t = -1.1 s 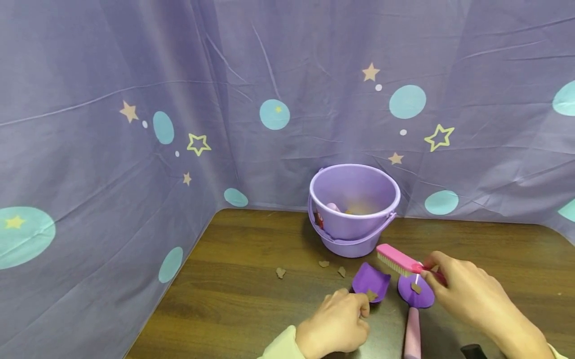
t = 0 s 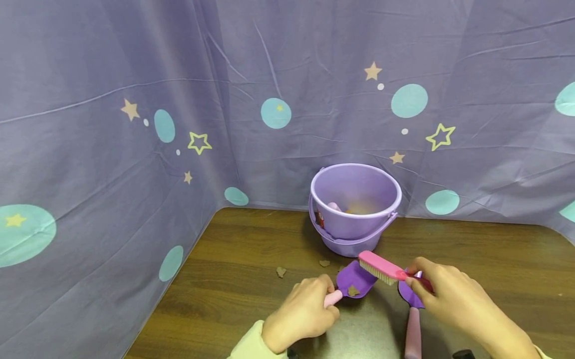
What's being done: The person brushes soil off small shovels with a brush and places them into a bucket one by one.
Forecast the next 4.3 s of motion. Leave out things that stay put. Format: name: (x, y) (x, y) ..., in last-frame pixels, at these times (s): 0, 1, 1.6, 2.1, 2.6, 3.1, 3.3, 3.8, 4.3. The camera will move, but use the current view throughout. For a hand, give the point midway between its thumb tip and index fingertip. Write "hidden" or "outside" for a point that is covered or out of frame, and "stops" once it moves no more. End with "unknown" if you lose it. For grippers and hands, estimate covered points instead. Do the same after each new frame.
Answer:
pink brush: (388, 269) (354, 283) (353, 285) (353, 284) (355, 281) (360, 278) (363, 276) (366, 272) (347, 282)
purple square shovel with pink handle: (348, 287) (336, 290) (335, 291) (335, 292) (333, 292) stops
left hand: (324, 305) (316, 301) (314, 300) (314, 303) (312, 303) stops
right hand: (399, 280) (364, 294) (363, 298) (362, 296) (364, 293) (368, 288) (370, 286) (373, 283) (357, 294)

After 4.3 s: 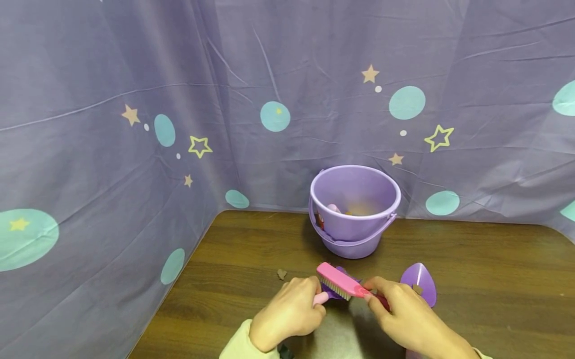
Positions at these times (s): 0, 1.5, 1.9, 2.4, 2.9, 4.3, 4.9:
pink brush: (347, 283) (360, 279) (369, 275) (370, 270) (368, 267) (361, 270) (351, 280)
left hand: (309, 307) (310, 307) (310, 309) (311, 305) (309, 301) (318, 299) (318, 295)
right hand: (357, 295) (368, 289) (374, 284) (378, 280) (376, 279) (370, 283) (362, 292)

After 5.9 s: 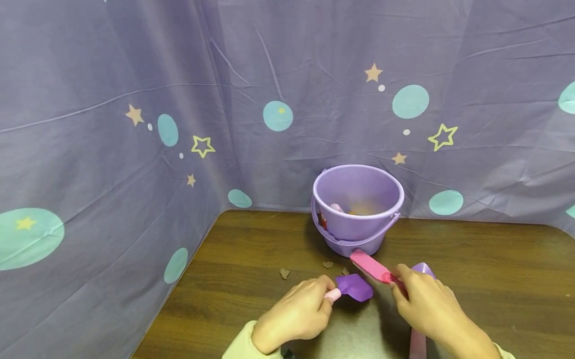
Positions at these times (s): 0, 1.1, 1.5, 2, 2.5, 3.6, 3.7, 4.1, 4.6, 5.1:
pink brush: (377, 270) (359, 277) (369, 275) (376, 275) (378, 274) (395, 267) (396, 267) (399, 265) stops
purple square shovel with pink handle: (344, 290) (338, 287) (341, 289) (343, 287) (341, 286) (349, 277) (349, 277) (353, 280) (355, 272) (349, 255)
left hand: (326, 298) (323, 293) (325, 295) (326, 294) (323, 295) (331, 290) (329, 291) (328, 293) (325, 283) (319, 269)
right hand: (384, 283) (371, 293) (378, 291) (385, 290) (386, 285) (401, 279) (402, 280) (405, 277) stops

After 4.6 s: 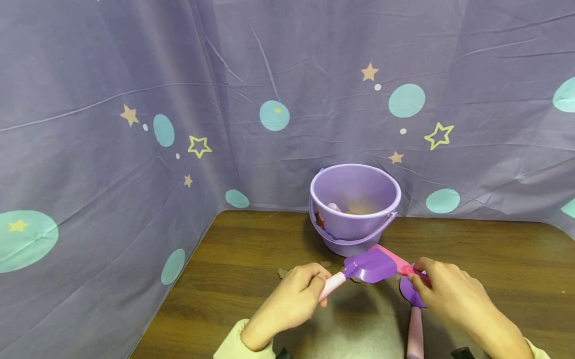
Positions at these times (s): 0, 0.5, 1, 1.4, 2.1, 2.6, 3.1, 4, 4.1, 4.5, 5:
pink brush: (400, 264) (398, 264) (396, 262) (393, 265) (392, 267) (392, 267) (391, 267) (396, 265) (398, 264) (406, 260) (417, 259)
purple square shovel with pink handle: (352, 271) (345, 254) (342, 249) (334, 232) (348, 196) (360, 205) (363, 208) (369, 212) stops
left hand: (322, 283) (316, 269) (314, 265) (308, 250) (326, 200) (342, 203) (356, 205) (357, 201) (357, 199) (352, 206) (369, 250)
right hand: (403, 275) (403, 274) (402, 273) (400, 279) (398, 280) (398, 280) (398, 278) (402, 277) (404, 275) (413, 272) (426, 272)

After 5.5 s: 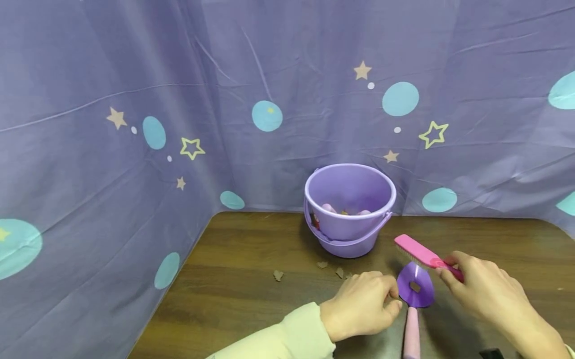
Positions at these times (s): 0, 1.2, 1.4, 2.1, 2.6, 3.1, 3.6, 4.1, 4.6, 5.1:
pink brush: (423, 254) (434, 251) (434, 250) (432, 252) (430, 253) (429, 253) (425, 255) (417, 257) (393, 270) (371, 280)
purple pointed trowel with pink handle: (413, 303) (413, 302) (412, 302) (413, 300) (408, 299) (397, 297) (390, 304) (374, 303) (355, 296) (352, 297)
left hand: (390, 301) (420, 339) (421, 339) (419, 331) (409, 333) (393, 328) (377, 327) (354, 326) (338, 313) (336, 314)
right hand: (432, 267) (442, 264) (443, 264) (440, 263) (437, 265) (438, 266) (434, 268) (427, 273) (405, 285) (385, 296)

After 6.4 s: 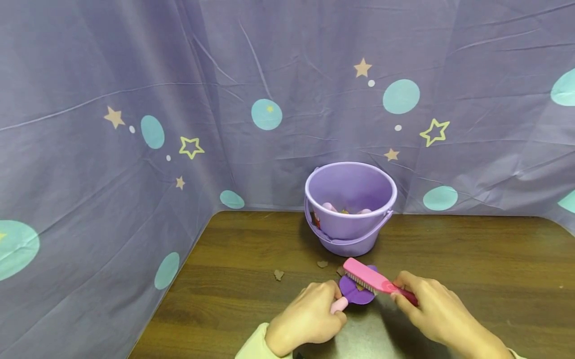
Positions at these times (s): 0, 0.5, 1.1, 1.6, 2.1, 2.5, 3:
pink brush: (375, 279) (383, 273) (369, 280) (368, 286) (380, 276) (385, 273) (385, 269)
right hand: (387, 295) (394, 287) (379, 294) (381, 303) (392, 292) (394, 287) (393, 283)

